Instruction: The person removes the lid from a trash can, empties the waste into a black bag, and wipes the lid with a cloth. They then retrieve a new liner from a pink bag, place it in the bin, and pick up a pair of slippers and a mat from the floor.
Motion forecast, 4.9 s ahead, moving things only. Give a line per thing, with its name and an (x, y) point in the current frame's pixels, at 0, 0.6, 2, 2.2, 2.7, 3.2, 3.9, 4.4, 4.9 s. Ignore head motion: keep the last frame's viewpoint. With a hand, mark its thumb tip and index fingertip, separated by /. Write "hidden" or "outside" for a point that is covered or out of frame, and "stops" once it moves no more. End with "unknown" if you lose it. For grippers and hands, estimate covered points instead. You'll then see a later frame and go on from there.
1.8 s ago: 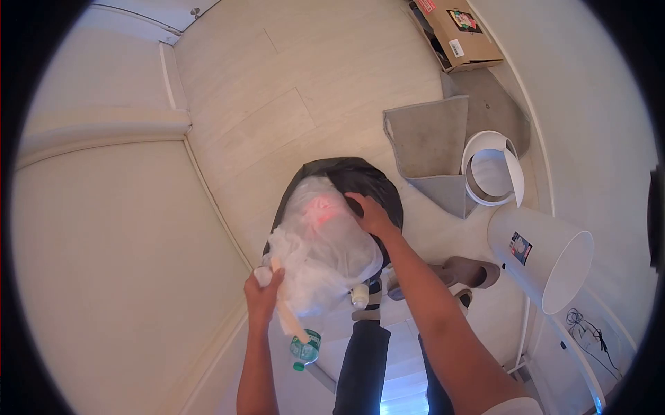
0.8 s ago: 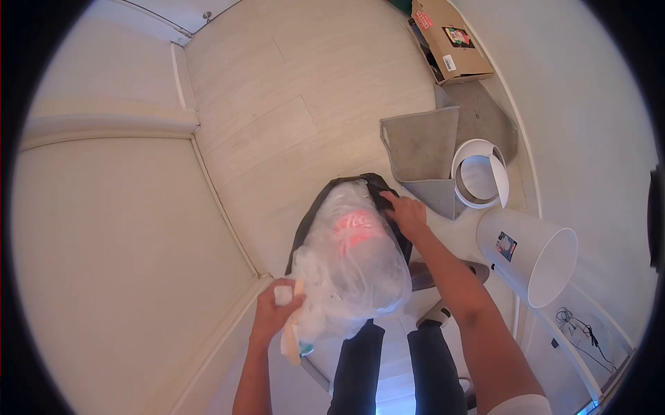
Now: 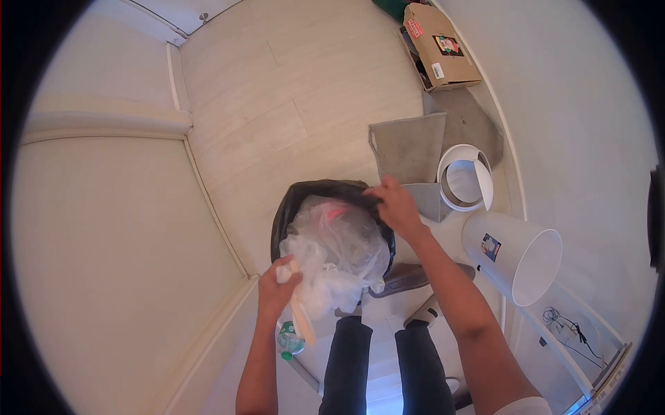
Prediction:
clear plastic bag of waste: (332, 254) (345, 254) (276, 287) stops
large black garbage bag: (330, 202) (319, 210) (283, 271) (284, 270) (286, 293) (290, 305) (298, 291) (286, 293) (278, 293)
plastic bottle with green label: (290, 338) (290, 338) (290, 338) (290, 338) (322, 404) (276, 359) (284, 359) (242, 318) (246, 312)
left hand: (299, 276)/(292, 258) (356, 217)/(339, 207) (227, 336)/(212, 317) (232, 337)/(214, 316) (247, 375)/(227, 356) (271, 386)/(248, 375) (235, 308)/(228, 302) (208, 299)/(205, 297) (218, 306)/(216, 297)
right hand: (377, 200)/(370, 190) (366, 210)/(366, 211) (328, 338)/(320, 332) (290, 372)/(280, 368) outside (285, 402)/(282, 400) (290, 403)/(290, 399) (243, 359)/(239, 354) (267, 358)/(256, 350)

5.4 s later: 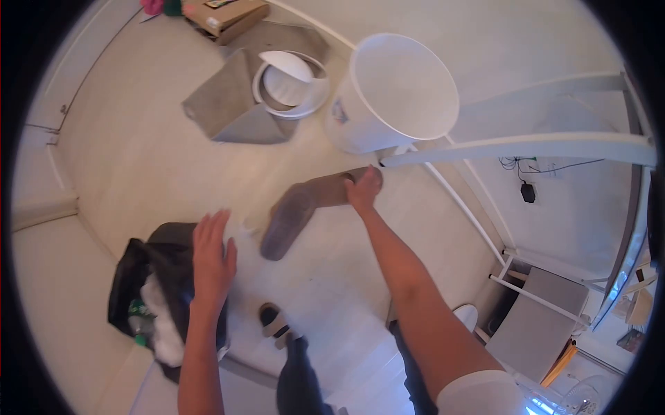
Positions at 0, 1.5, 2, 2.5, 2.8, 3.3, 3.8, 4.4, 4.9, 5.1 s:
brown slipper: (343, 188) (500, 192) (500, 192) (500, 192) (494, 191) (516, 228) (511, 234) stops
brown slipper: (287, 221) (460, 209) (473, 157) (474, 158) (476, 162) (509, 219) (507, 225) stops
left hand: (226, 241)/(223, 212) (486, 221)/(471, 215) (458, 250)/(443, 241) (444, 311)/(435, 302) (417, 330)/(408, 322) (405, 336)/(399, 331) (406, 335)/(399, 332) (419, 330)/(413, 324) (355, 349)/(347, 340) (333, 354)/(324, 344)
right hand: (346, 182)/(369, 165) (462, 230)/(473, 206) (476, 164)/(482, 155) (483, 165)/(494, 161) (482, 169)/(493, 168) (513, 227)/(517, 226) (516, 232)/(517, 231) (504, 238)/(508, 234) (248, 240)/(237, 236) (247, 239)/(243, 236)

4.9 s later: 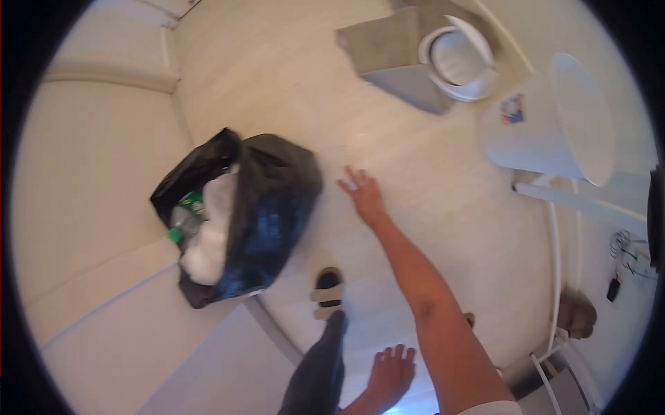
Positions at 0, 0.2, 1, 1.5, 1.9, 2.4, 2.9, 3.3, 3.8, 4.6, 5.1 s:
white paper scrap: (351, 185) (369, 194) (306, 52) outside hidden hidden hidden hidden hidden hidden hidden
left hand: (411, 366)/(409, 353) (386, 361)/(383, 346) (273, 322)/(269, 302) unknown
right hand: (358, 193)/(347, 182) (358, 191)/(355, 186) (124, 134)/(143, 121) unknown

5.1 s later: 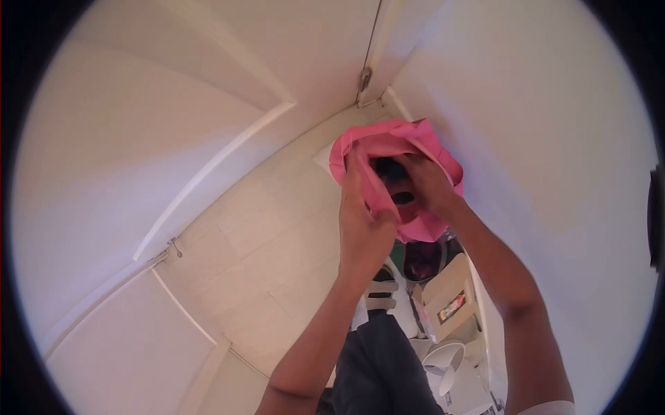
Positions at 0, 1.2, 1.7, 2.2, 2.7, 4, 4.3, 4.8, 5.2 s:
pink tote bag: (397, 178) (389, 150) stops
roll of black bin liners: (398, 187) hidden hidden hidden hidden hidden (407, 192) (391, 138) (391, 138)
single black bin liner: hidden hidden hidden hidden hidden outside (469, 407) outside hidden

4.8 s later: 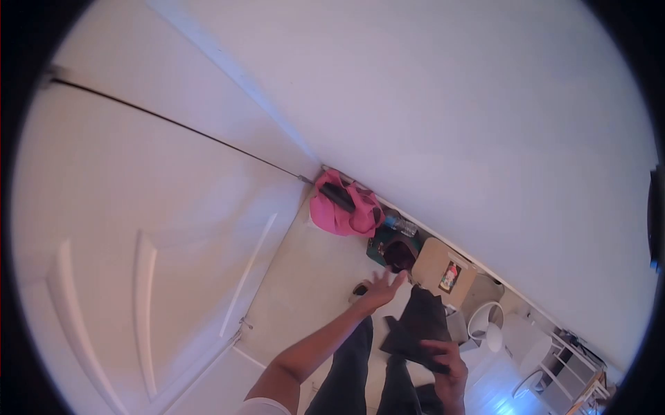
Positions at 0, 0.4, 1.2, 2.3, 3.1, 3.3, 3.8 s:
single black bin liner: (421, 330) outside outside outside (568, 407) (563, 388) (540, 365)
left hand: (404, 284)/(390, 268) (392, 319)/(412, 323) outside outside outside/(569, 414) (555, 407)/(564, 394) (547, 353)/(552, 349)
right hand: (428, 365)/(431, 354) outside outside outside (559, 414)/(559, 413) (553, 398)/(554, 399) (535, 379)/(536, 375)

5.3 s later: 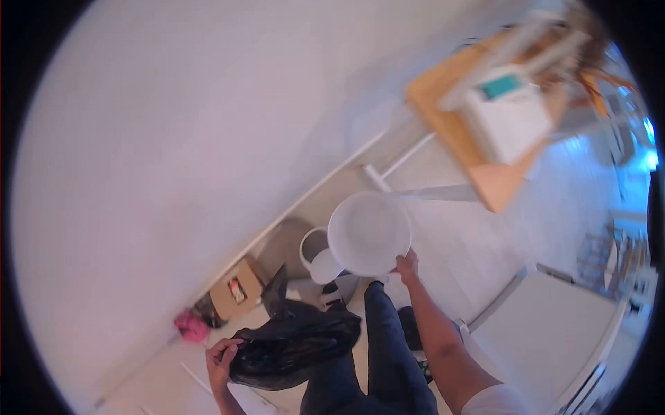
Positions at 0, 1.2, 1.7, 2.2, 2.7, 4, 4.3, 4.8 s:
single black bin liner: (291, 345) hidden (641, 231) (640, 263) (635, 298) hidden hidden hidden
white plastic trash can: (369, 233) (637, 291) (644, 244) (641, 278) (634, 316) (609, 358) (611, 356) hidden
purple cloth: hidden hidden (592, 388) (592, 388) (592, 388) (599, 350) (593, 358) hidden
left hand: (238, 348)/(241, 345) (639, 275)/(634, 261) (646, 230)/(643, 225) (644, 264)/(642, 261) (638, 301)/(635, 302) (618, 347)/(615, 348) (619, 347)/(617, 347) unknown

